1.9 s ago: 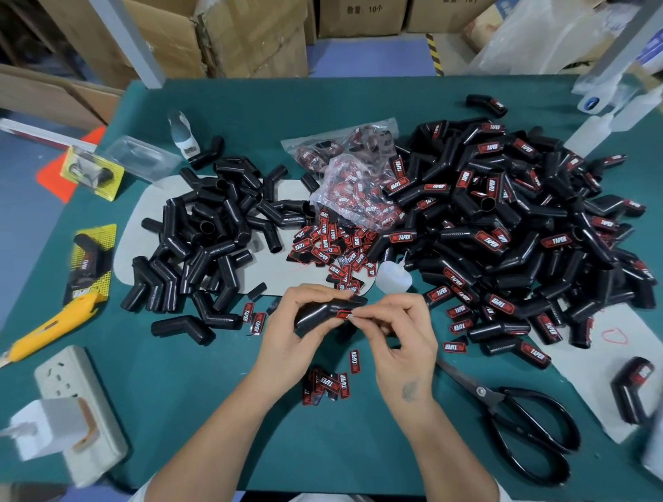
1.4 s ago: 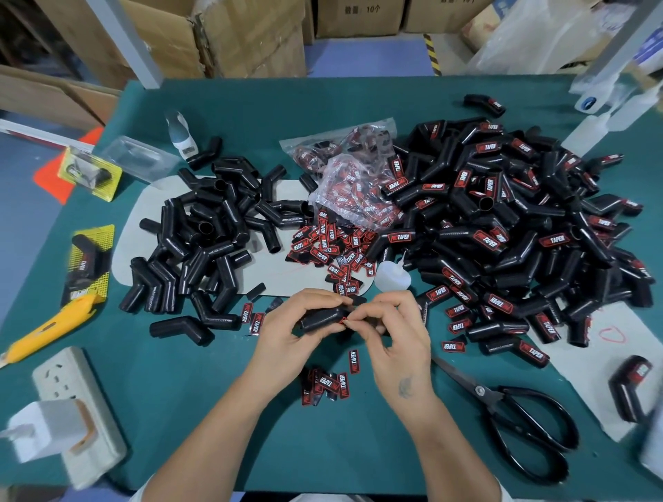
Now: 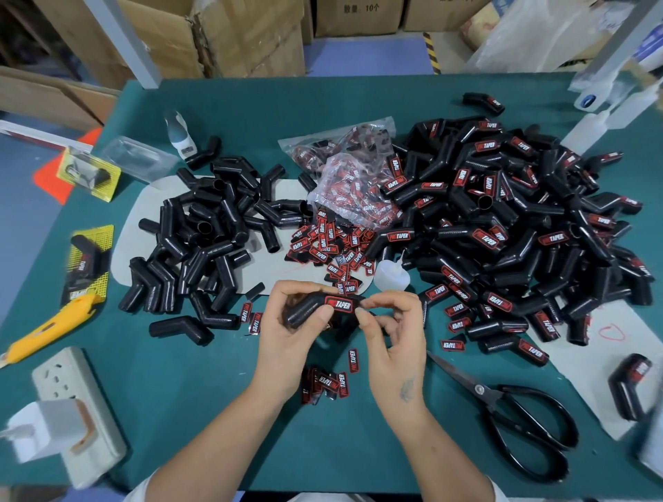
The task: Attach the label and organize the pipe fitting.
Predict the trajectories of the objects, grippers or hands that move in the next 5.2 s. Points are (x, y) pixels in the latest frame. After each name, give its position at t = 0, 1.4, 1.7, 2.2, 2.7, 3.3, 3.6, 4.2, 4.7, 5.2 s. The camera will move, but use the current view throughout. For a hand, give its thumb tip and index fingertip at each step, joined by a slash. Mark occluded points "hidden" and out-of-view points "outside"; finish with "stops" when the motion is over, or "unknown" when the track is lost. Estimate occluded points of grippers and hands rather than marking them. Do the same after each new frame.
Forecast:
black elbow pipe fitting: (316, 302) (345, 315) (350, 310) (347, 314) (326, 317) (324, 318) stops
red and black TAPER label: (341, 304) (344, 304) (347, 308) (343, 309) (344, 314) (346, 319) (348, 316) (340, 309) (339, 312) (345, 312)
left hand: (326, 303)/(315, 288) (341, 312)/(330, 321) (342, 320)/(329, 316) (339, 320)/(326, 298) (338, 317)/(326, 288) (336, 315)/(340, 300) (335, 319)/(344, 303) (335, 315)/(333, 295) (334, 313)/(328, 306) (331, 312)/(336, 296)
right hand: (364, 308)/(375, 296) (347, 319)/(366, 292) (346, 321)/(364, 291) (346, 316)/(366, 283) (346, 321)/(350, 304) (357, 312)/(353, 301) (346, 322)/(348, 303) (355, 310)/(353, 307) (351, 312)/(349, 313) (359, 316)/(355, 312)

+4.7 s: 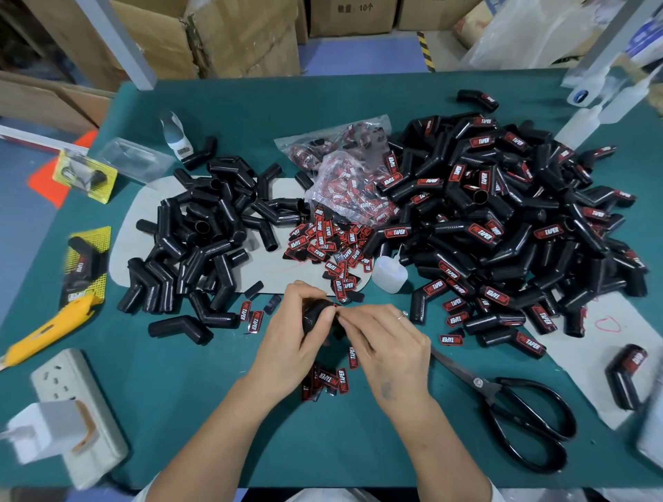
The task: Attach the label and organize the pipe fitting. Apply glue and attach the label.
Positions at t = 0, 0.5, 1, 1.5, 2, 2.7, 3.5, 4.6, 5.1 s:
black elbow pipe fitting: (317, 313) (320, 314) (327, 318) (291, 285) (315, 293) (245, 258) (240, 255) (247, 258) (298, 287)
red and black TAPER label: (338, 308) (344, 308) (395, 311) (455, 314) (385, 315) (381, 334) hidden hidden (247, 266)
left hand: (332, 309)/(327, 301) (330, 308)/(334, 292) (335, 314)/(339, 299) (291, 284)/(298, 273) (316, 298)/(314, 277) (250, 266)/(239, 249) (241, 263)/(230, 245) (249, 264)/(239, 247) (296, 287)/(288, 261)
right hand: (350, 308)/(348, 309) (358, 312)/(354, 308) (362, 312)/(365, 329) (446, 320)/(439, 321) (399, 316)/(386, 313) (396, 340)/(390, 333) (317, 292)/(308, 275) (297, 286)/(286, 282) (393, 293)/(428, 264)

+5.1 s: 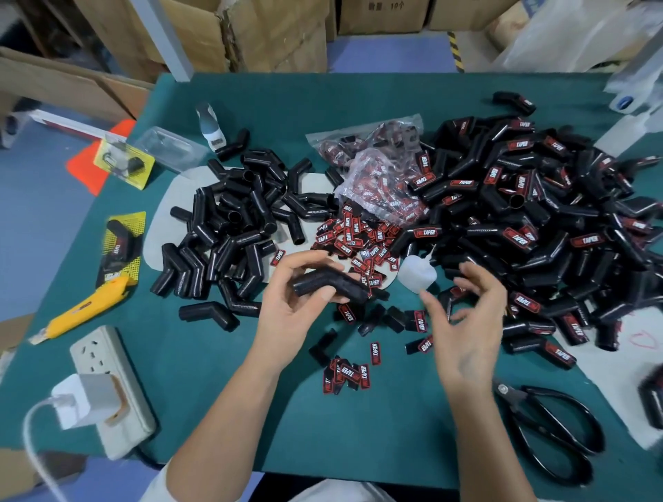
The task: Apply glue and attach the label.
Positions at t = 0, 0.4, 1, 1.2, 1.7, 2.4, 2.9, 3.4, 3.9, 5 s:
white glue bottle with needle tip: (416, 273) (430, 276) (432, 323) (426, 327) stops
left hand: (328, 280)/(321, 253) (335, 278)/(332, 253) (329, 280)/(322, 261) (331, 283)/(327, 264) (334, 286)/(330, 271) (335, 284)/(329, 269) (335, 284)/(330, 270) (334, 284)/(331, 271) (335, 285)/(331, 269) (338, 284)/(334, 265)
right hand: (421, 292)/(461, 266) (425, 280)/(434, 262) (413, 328)/(437, 309) (410, 329)/(427, 316) (412, 330)/(425, 314) (416, 326)/(428, 316) (413, 328)/(425, 315) (412, 328)/(427, 313) (412, 329)/(427, 312) (415, 324)/(427, 308)

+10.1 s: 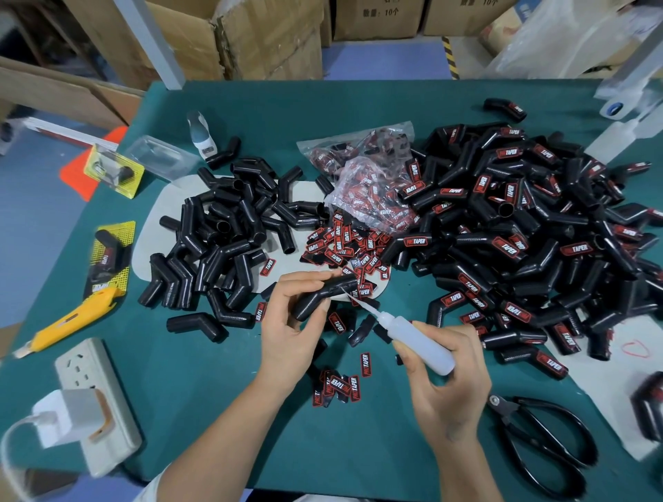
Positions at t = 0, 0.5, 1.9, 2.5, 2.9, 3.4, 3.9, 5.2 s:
black elbow pipe fitting: (322, 291) (320, 289) (322, 290) (321, 289) (319, 289) (317, 280) (310, 276) (315, 281)
white glue bottle with needle tip: (417, 344) (421, 342) (417, 344) (420, 343) (426, 340) (406, 282) stops
left hand: (323, 296)/(317, 280) (322, 295)/(315, 277) (324, 297)/(317, 276) (322, 294)/(315, 275) (322, 295)/(315, 275) (317, 284)/(313, 264) (310, 280)/(304, 266) (310, 280)/(305, 253)
right hand: (404, 340)/(418, 326) (406, 340)/(420, 325) (406, 340)/(417, 325) (407, 341)/(419, 327) (411, 339)/(426, 327) (396, 289)/(408, 273) (422, 308)/(428, 299) (339, 328)/(328, 323)

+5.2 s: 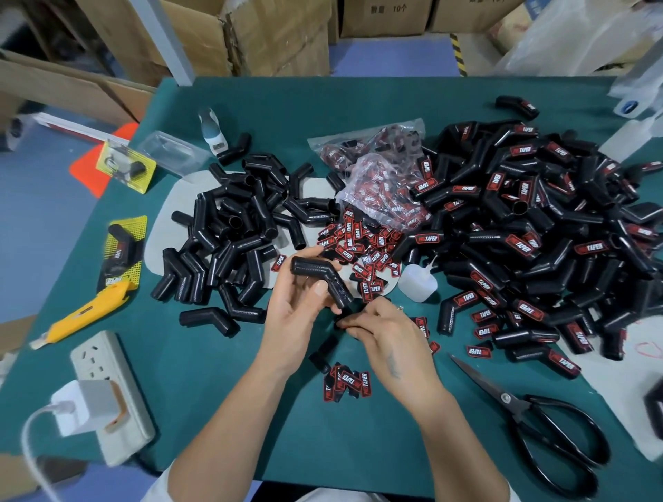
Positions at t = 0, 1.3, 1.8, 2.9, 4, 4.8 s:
black elbow pipe fitting: (327, 276) (347, 290) stops
red and black TAPER label: (345, 320) (360, 312) stops
left hand: (323, 275)/(317, 248) (346, 293)/(348, 263) stops
right hand: (350, 323)/(339, 319) (364, 312)/(364, 310) stops

